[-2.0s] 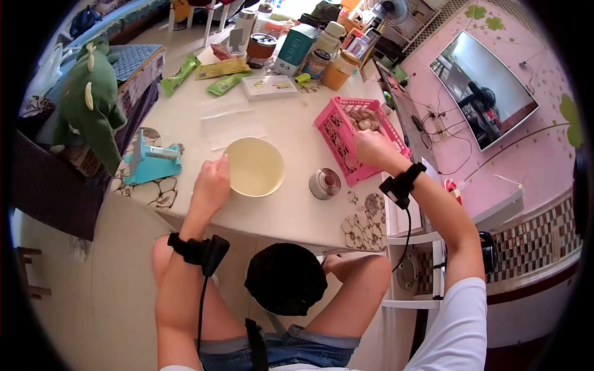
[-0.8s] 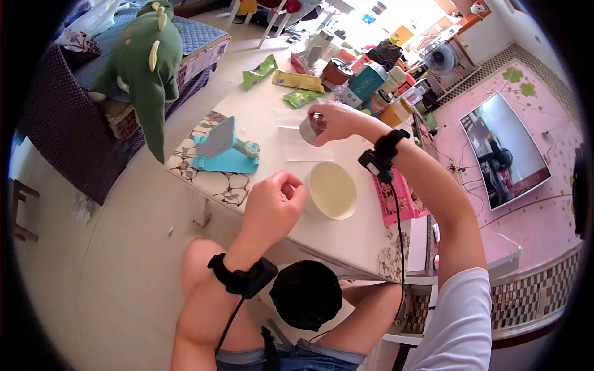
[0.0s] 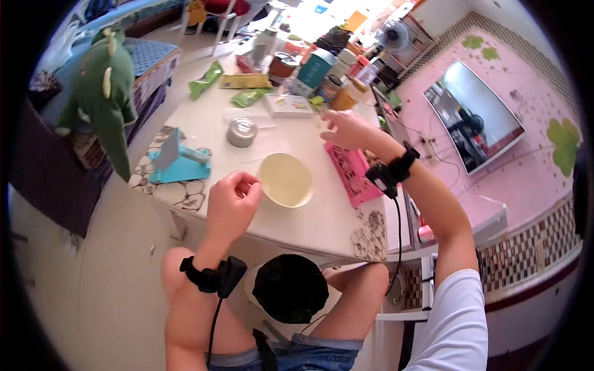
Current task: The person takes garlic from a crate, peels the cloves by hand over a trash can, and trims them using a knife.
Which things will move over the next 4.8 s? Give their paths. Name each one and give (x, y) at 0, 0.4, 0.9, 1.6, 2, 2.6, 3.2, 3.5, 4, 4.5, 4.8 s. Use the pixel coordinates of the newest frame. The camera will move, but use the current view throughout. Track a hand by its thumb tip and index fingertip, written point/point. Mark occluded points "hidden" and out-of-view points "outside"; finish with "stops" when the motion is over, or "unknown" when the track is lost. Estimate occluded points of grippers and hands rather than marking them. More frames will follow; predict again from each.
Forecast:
pink plastic crate of garlic: (357, 169) (375, 166) (376, 184) (355, 192) stops
small garlic bulb: hidden hidden hidden hidden (372, 240) (350, 269) (315, 272) (312, 271) stops
left hand: (257, 183)/(255, 184) (304, 208)/(305, 211) (339, 239)/(338, 238) (337, 256)/(336, 253) (289, 281)/(283, 265) (259, 269)/(257, 264) (315, 266)/(307, 266) (309, 267)/(304, 267) (304, 263)/(298, 267) (304, 271)/(302, 264) (309, 273)/(302, 264)
right hand: (324, 134)/(326, 118) (382, 195)/(385, 189) (364, 206)/(363, 197) (371, 176)/(365, 165) (378, 249)/(371, 226) (357, 269)/(348, 258) (317, 268)/(309, 264) (308, 277)/(301, 268) (307, 276)/(304, 266) stops

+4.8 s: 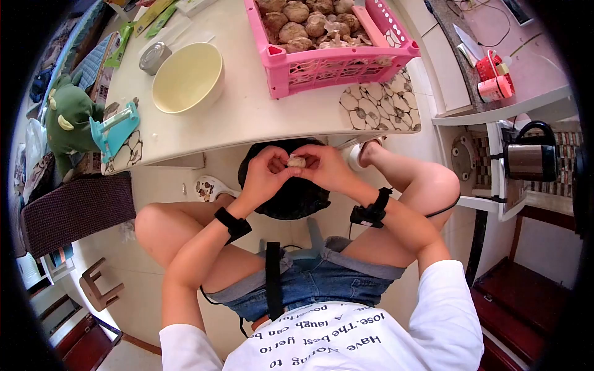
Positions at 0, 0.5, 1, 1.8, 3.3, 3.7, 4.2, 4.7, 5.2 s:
left hand: (298, 168)/(286, 158) (296, 170)/(288, 163) (297, 167)/(290, 162) (270, 149)/(273, 156) (234, 83)/(236, 83) (274, 167)/(271, 168) (257, 141)/(251, 146) (289, 165)/(279, 166) (293, 165)/(288, 163)

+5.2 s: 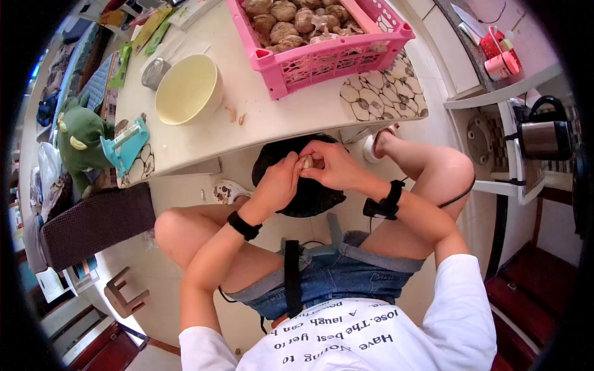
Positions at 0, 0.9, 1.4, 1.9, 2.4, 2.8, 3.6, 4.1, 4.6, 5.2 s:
left hand: (301, 162)/(296, 161) (293, 152)/(296, 163) (299, 154)/(298, 167) (295, 151)/(297, 163) (304, 156)/(304, 168) (298, 152)/(302, 165) (296, 159)/(303, 159) (299, 151)/(303, 162) (300, 157)/(307, 161) (298, 151)/(306, 165)
right hand: (304, 173)/(305, 157) (303, 164)/(303, 149) (307, 170)/(305, 153) (306, 164)/(301, 151) (307, 159)/(303, 151) (308, 155)/(302, 146) (312, 154)/(304, 144) (308, 151)/(304, 152) (310, 150)/(310, 165) (308, 149)/(307, 167)

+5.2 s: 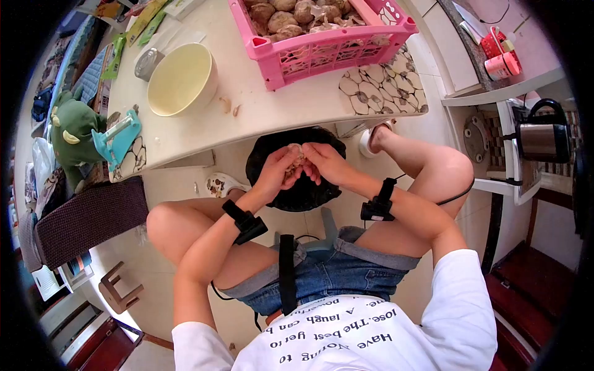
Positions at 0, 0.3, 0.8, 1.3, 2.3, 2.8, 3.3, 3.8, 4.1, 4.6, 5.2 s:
small garlic bulb: (295, 151) (298, 142) (300, 143) (298, 153) (296, 154) (297, 154) (296, 154) (298, 174) hidden hidden hidden
pale garlic clove: hidden hidden hidden hidden hidden hidden hidden (250, 111) (293, 155) (303, 161) (295, 165)
left hand: (294, 145)/(302, 158) (295, 145)/(299, 155) (286, 153)/(285, 166) (253, 76)/(250, 74) (247, 94)/(251, 84) (235, 92)/(243, 87) (223, 91)/(234, 82) (233, 111)/(236, 103) (279, 152)/(282, 146) (294, 157)/(296, 150) (294, 165)/(291, 161)
right hand: (304, 142)/(303, 161) (308, 132)/(306, 155) (309, 133)/(307, 155) (307, 144)/(308, 165) (304, 146)/(305, 167) (305, 147)/(307, 167) (304, 147)/(305, 167) (305, 157)/(304, 172) (334, 176)/(316, 175) (307, 165)/(303, 158) (302, 168)/(298, 160)

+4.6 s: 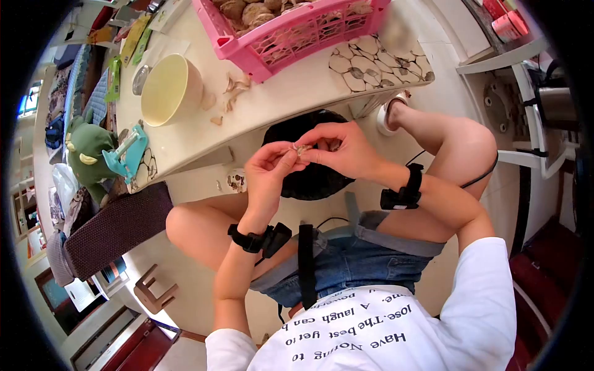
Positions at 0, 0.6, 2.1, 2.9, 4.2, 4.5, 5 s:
left hand: (292, 147)/(294, 139) (295, 154)/(292, 151) (296, 146)/(293, 143) (293, 148)/(291, 147) (210, 108)/(202, 99) (310, 168)/(313, 166) (319, 160)/(320, 161)
right hand: (305, 153)/(301, 147) (303, 157)/(297, 149) (307, 150)/(305, 144) (304, 150)/(301, 143) (306, 139)/(307, 146) (310, 133)/(312, 140) (327, 175)/(328, 176)

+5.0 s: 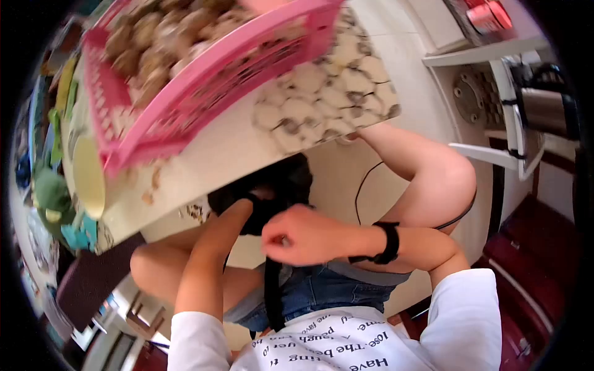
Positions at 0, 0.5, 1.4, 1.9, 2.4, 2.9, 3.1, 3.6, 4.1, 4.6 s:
pale garlic clove: hidden hidden hidden hidden (223, 207) (215, 216) (155, 216) hidden hidden hidden
left hand: (274, 184)/(274, 184) (271, 175)/(271, 176) (263, 181)/(264, 183) (248, 200)/(254, 201) (224, 207)/(227, 200) (215, 220)/(216, 211) (161, 221)/(154, 213) (140, 178)/(132, 169) (130, 179)/(106, 165) (131, 217)/(117, 213)
right hand: (269, 248)/(272, 244) (284, 228)/(291, 230) (260, 229)/(265, 225) (240, 213)/(240, 189) (228, 212)/(231, 203) (223, 212)/(236, 216) (221, 195)/(235, 213) (250, 209)/(238, 196) (254, 205)/(236, 197) (256, 211)/(235, 198)

